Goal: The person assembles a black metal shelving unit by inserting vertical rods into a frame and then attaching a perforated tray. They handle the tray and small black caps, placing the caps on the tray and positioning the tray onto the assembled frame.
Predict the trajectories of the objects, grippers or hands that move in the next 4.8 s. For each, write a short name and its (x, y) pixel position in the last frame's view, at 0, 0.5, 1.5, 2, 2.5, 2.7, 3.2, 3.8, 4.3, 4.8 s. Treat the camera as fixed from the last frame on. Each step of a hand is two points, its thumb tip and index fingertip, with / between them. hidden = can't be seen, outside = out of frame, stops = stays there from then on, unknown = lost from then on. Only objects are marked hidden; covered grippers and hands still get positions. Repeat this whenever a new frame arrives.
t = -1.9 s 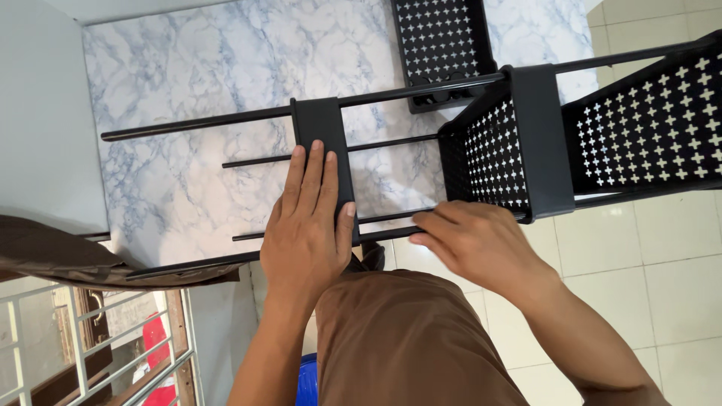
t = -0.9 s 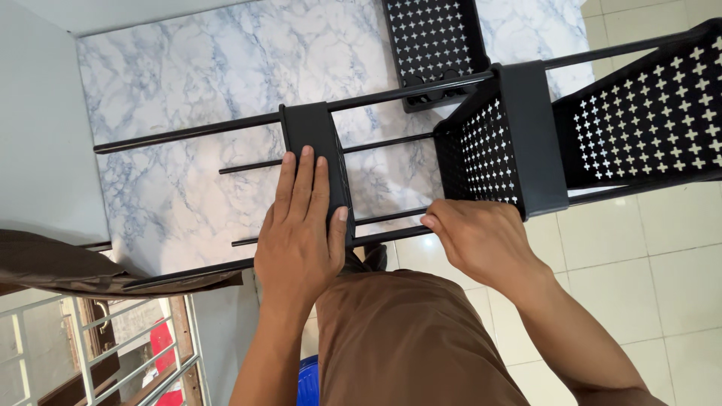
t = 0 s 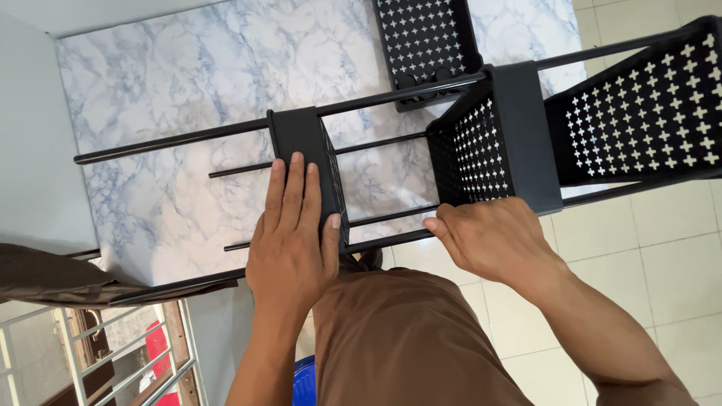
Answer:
black three-tier shelving unit: (491, 149) (487, 148) (496, 158) (488, 178) (468, 228) (463, 255) (446, 231) (442, 235) (465, 232) (507, 205)
left hand: (332, 213)/(311, 165) (319, 218)/(311, 186) (336, 256)/(336, 253) (330, 281)/(315, 281) (312, 276)/(301, 270) (332, 266)/(317, 255) (300, 231)/(302, 232) (296, 218)/(295, 221) (342, 307)/(306, 270) (323, 245)/(315, 250)
right hand: (429, 219)/(458, 232) (426, 199)/(455, 225) (433, 251)/(438, 231) (436, 250)/(433, 225) (422, 344)/(419, 318) (414, 348)/(412, 318) (418, 333)/(433, 324) (427, 332)/(436, 321) (454, 319)/(471, 310) (484, 251)/(497, 230)

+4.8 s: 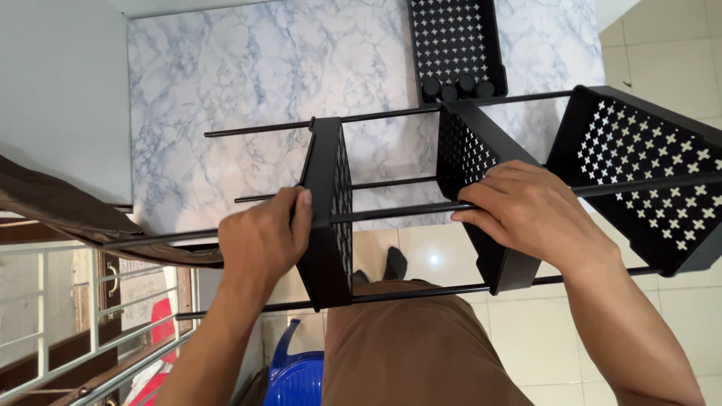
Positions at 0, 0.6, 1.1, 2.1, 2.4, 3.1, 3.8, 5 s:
black three-tier shelving unit: (479, 175) (472, 116) (458, 84) (455, 77) (453, 76) (448, 95) (454, 92) (442, 82)
left hand: (304, 191)/(297, 198) (302, 138)/(286, 133) (294, 124)/(286, 130) (298, 116)/(290, 134) (298, 117)/(283, 138) (309, 127)/(300, 80) (301, 134)/(297, 113) (295, 123)/(292, 95)
right hand: (454, 218)/(469, 199) (424, 161)/(436, 146) (415, 130)/(433, 118) (416, 135)/(430, 119) (414, 134)/(427, 119) (356, 159)/(347, 120) (317, 146)/(349, 158) (325, 138)/(368, 154)

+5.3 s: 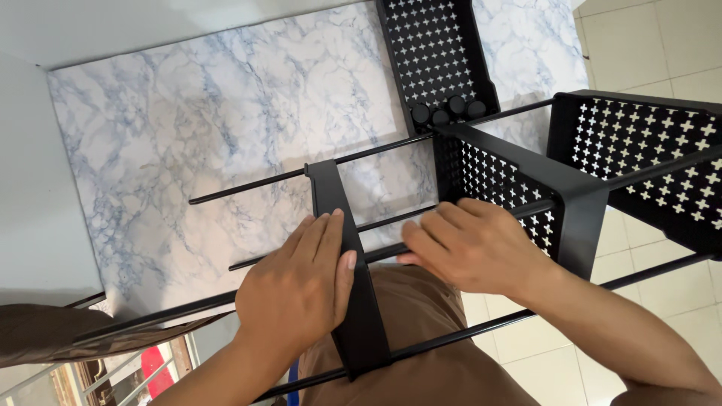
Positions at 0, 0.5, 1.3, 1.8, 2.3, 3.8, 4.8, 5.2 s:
black three-tier shelving unit: (513, 194) (513, 190) (511, 180) (508, 179) (507, 188) (511, 196) (508, 190) (508, 174)
left hand: (348, 249)/(333, 213) (350, 249)/(333, 213) (343, 245)/(331, 206) (345, 245)/(333, 207) (344, 246)/(330, 209) (344, 253)/(326, 202) (344, 247)/(326, 200) (341, 233)/(325, 190)
right hand: (398, 258)/(416, 232) (416, 245)/(454, 235) (456, 237)/(489, 220) (450, 224)/(486, 227) (433, 229)/(453, 218) (406, 256)/(398, 223) (415, 254)/(436, 234) (464, 216)/(476, 201)

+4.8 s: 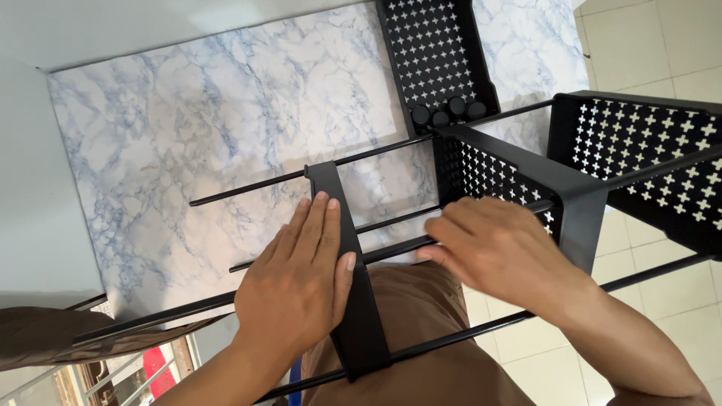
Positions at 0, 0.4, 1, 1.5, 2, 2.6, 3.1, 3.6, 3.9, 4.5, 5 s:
black three-tier shelving unit: (513, 192) (512, 175) (514, 176) (513, 175) (514, 193) (515, 203) (526, 216) (530, 204) (535, 213) (540, 226) (544, 236)
left hand: (348, 249)/(330, 203) (345, 235)/(329, 193) (343, 198)/(332, 162) (362, 251)/(331, 190) (354, 245)/(326, 187) (368, 280)/(324, 227) (366, 275)/(328, 225) (370, 306)/(314, 258) (363, 303)/(318, 268) (353, 305)/(320, 275) (352, 312)/(318, 283)
right hand: (420, 255)/(441, 236) (469, 217)/(481, 202) (469, 172)/(490, 181) (464, 164)/(490, 173) (464, 161)/(488, 169) (440, 157)/(466, 162) (468, 169)/(475, 140) (493, 301)/(502, 269) (498, 306)/(514, 286) (488, 310)/(519, 299) (486, 314)/(513, 300)

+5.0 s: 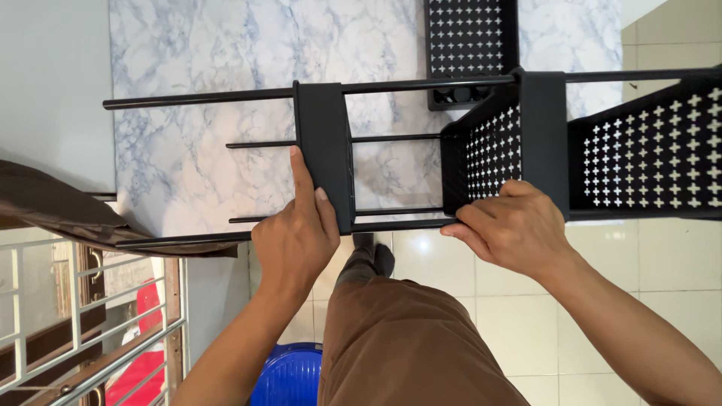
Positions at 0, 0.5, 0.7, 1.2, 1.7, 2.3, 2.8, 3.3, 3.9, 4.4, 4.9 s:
black three-tier shelving unit: (508, 149) (507, 145) (506, 142) (501, 135) (500, 141) (504, 140) (504, 140) (505, 143) (511, 147) (516, 158) (512, 153)
left hand: (315, 192)/(288, 148) (335, 204)/(281, 147) (326, 201)/(291, 146) (319, 194)/(309, 146) (325, 197)/(313, 142) (347, 173)/(336, 122) (347, 171)/(336, 122) (345, 172)/(333, 123) (344, 171)/(330, 123) (342, 176)/(331, 129) (341, 177)/(331, 130)
right hand: (442, 230)/(472, 224) (448, 226)/(454, 208) (444, 227)/(468, 218) (438, 225)/(472, 221) (415, 235)/(415, 208) (363, 235)/(378, 228) (372, 240)/(378, 231) (392, 224)/(411, 212) (389, 203)/(428, 232) (437, 227)/(457, 221) (444, 198)/(466, 226)

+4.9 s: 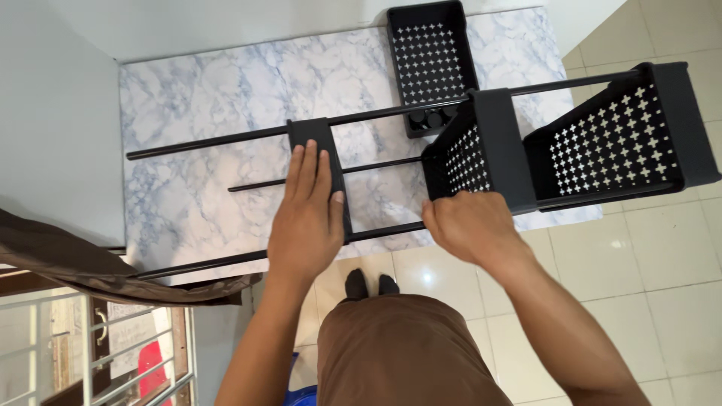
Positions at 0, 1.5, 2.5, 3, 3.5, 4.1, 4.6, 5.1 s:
black three-tier shelving unit: (478, 156) (456, 146) (466, 143) (465, 139) (463, 139) (459, 143) stops
left hand: (337, 192)/(324, 154) (324, 187)/(314, 144) (321, 189)/(311, 147) (323, 187)/(313, 146) (323, 188)/(313, 147) (322, 190)/(312, 150) (327, 196)/(313, 157) (326, 196)/(312, 157)
right hand: (429, 204)/(452, 228) (342, 218)/(362, 238) (381, 204)/(412, 231) (410, 188)/(434, 208) (424, 189)/(436, 213) (418, 192)/(434, 207) (339, 237)/(347, 217) (331, 224)/(359, 230)

